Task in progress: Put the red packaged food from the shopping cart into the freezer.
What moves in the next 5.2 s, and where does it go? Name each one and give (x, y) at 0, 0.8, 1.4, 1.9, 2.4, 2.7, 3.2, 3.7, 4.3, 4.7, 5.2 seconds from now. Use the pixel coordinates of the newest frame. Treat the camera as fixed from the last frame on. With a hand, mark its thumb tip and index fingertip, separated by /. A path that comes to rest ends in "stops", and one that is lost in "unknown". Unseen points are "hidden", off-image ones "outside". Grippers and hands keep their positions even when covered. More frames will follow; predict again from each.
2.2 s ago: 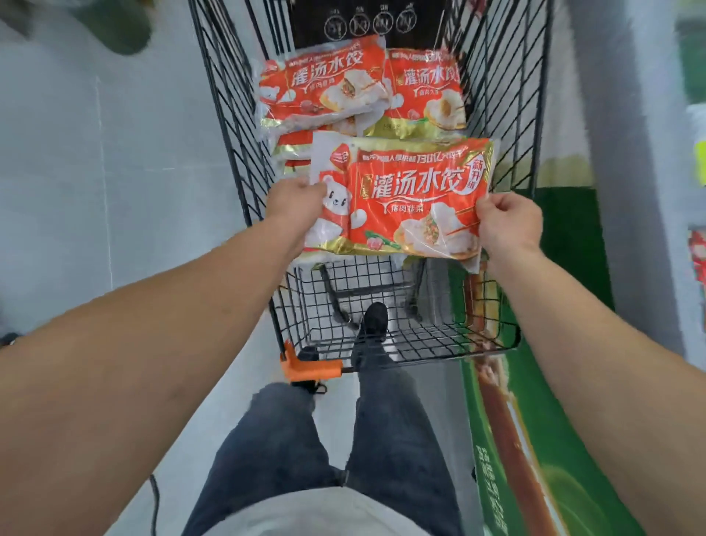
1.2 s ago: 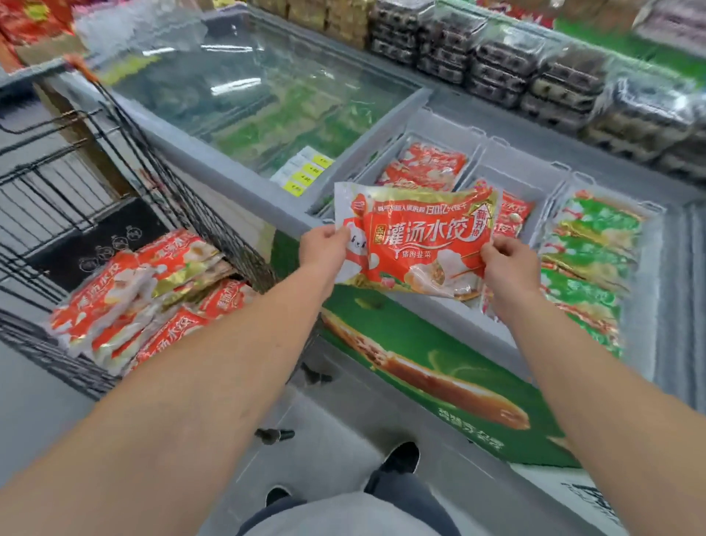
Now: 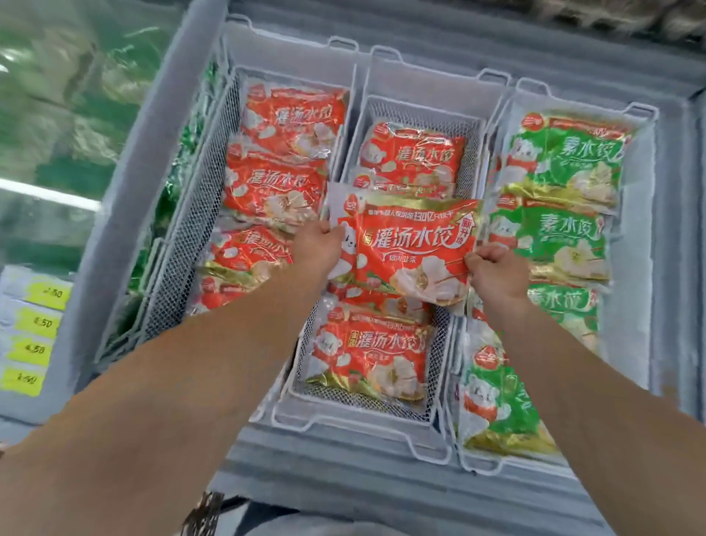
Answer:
red dumpling bag with gold edge: (403, 248) (403, 235) (406, 209) (406, 210) (401, 227) stops
left hand: (343, 225)/(342, 237) (372, 250)/(366, 213) (398, 223)/(387, 181) (388, 205)/(382, 174) (361, 265)/(339, 235) (298, 380)/(266, 341) outside outside outside outside outside
right hand: (469, 254)/(465, 256) (413, 256)/(425, 234) (398, 225)/(427, 189) (425, 232)/(437, 190) (428, 299)/(439, 251) (385, 395)/(390, 328) outside outside outside outside/(56, 526) (69, 488)/(80, 485)

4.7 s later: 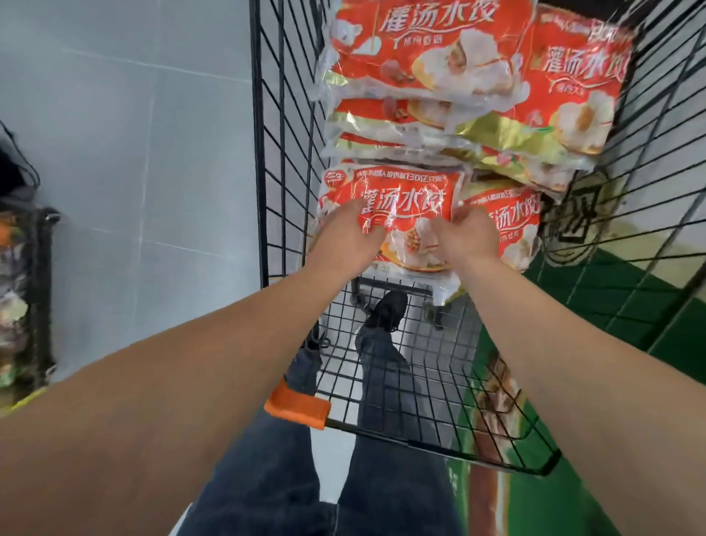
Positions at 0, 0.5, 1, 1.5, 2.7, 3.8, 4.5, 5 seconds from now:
red dumpling bag with clear edge: (392, 219) (410, 226) (428, 235) (485, 284) hidden outside outside outside
left hand: (382, 224)/(367, 202) (375, 220)/(362, 201) (357, 222)/(355, 221) (398, 210)/(401, 217) unknown
right hand: (436, 216)/(447, 217) (492, 227)/(483, 229) (504, 245)/(493, 247) (594, 340)/(566, 343) outside outside outside outside

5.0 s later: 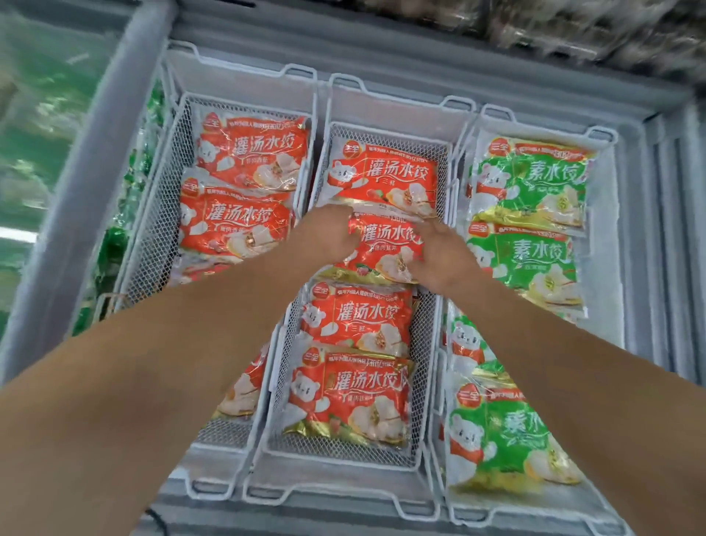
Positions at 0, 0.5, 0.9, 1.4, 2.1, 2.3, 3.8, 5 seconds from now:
left hand: (356, 232)/(344, 217) (318, 361)/(286, 314) outside outside outside outside outside outside
right hand: (408, 263)/(415, 232) (413, 388)/(416, 330) outside/(305, 480) outside outside outside outside outside

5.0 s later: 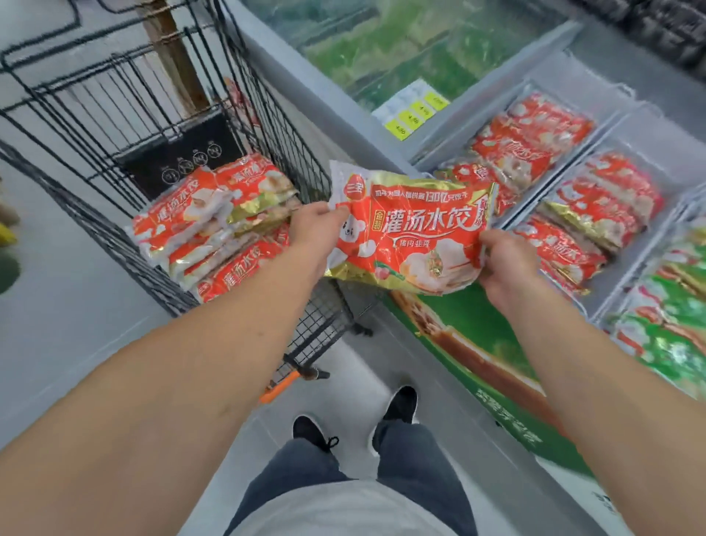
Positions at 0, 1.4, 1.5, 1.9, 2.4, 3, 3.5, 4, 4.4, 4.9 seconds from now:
red dumpling bag with gold edge: (410, 232) (557, 265) (556, 270) (542, 278) (549, 273) stops
left hand: (351, 208)/(346, 219) (530, 237)/(523, 231) (533, 243)/(534, 237) (508, 286)/(539, 256) (535, 271)/(537, 248) (534, 242)/(520, 216) (334, 266)/(316, 246) (227, 288)/(210, 276) (239, 279)/(225, 284) (236, 295)/(219, 297)
right hand: (473, 242)/(472, 237) (593, 282)/(601, 283) (577, 286)/(580, 277) (551, 319)/(568, 272) (559, 301)/(574, 267) (572, 269)/(588, 245) (392, 265)/(395, 230) (288, 277)/(290, 250) (289, 272)/(287, 256) (280, 269)/(285, 264)

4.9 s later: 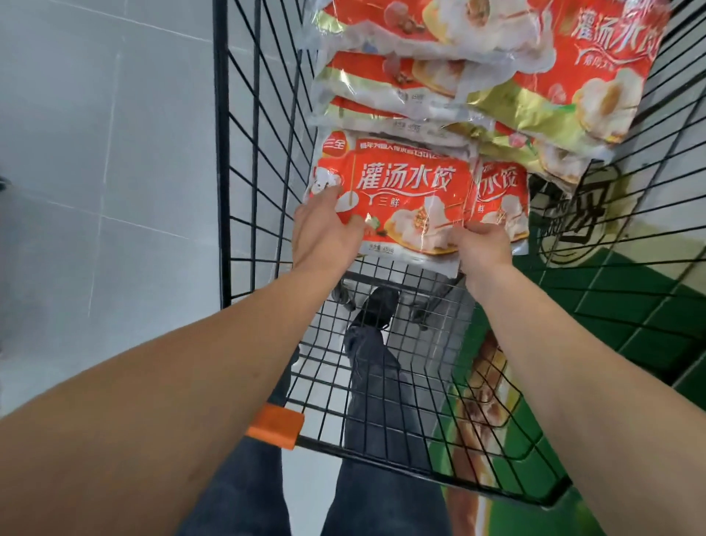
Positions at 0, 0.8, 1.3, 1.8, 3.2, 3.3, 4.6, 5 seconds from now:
red dumpling bag with clear edge: (392, 199) (438, 218) (500, 284) outside outside outside outside outside
left hand: (356, 213)/(340, 183) (366, 200)/(357, 208) (395, 209)/(373, 208) outside outside outside outside outside
right hand: (440, 234)/(451, 228) (502, 229)/(494, 230) (621, 338)/(591, 357) outside outside outside outside outside

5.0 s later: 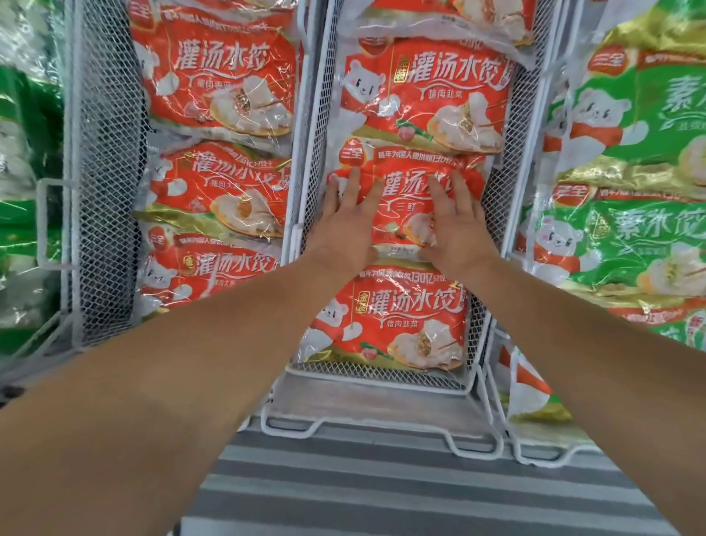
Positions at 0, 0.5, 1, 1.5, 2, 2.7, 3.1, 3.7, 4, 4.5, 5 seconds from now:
red dumpling bag with clear edge: (408, 201) (406, 208) (414, 227) stops
red dumpling bag with clear edge: (79, 516) (79, 516) (79, 516) (79, 516) (79, 516) (79, 516) (79, 516) (97, 479) (88, 502) outside outside
left hand: (374, 251)/(376, 175) (385, 246)/(373, 190) (377, 345)/(343, 289) outside outside outside (90, 533)/(93, 527) (103, 526)/(106, 523) outside/(99, 535) outside outside
right hand: (422, 252)/(436, 174) (419, 257)/(441, 192) (455, 372)/(473, 296) outside outside outside/(81, 529) (107, 480)/(113, 451) (95, 443)/(111, 425) (109, 455)/(95, 468) outside outside

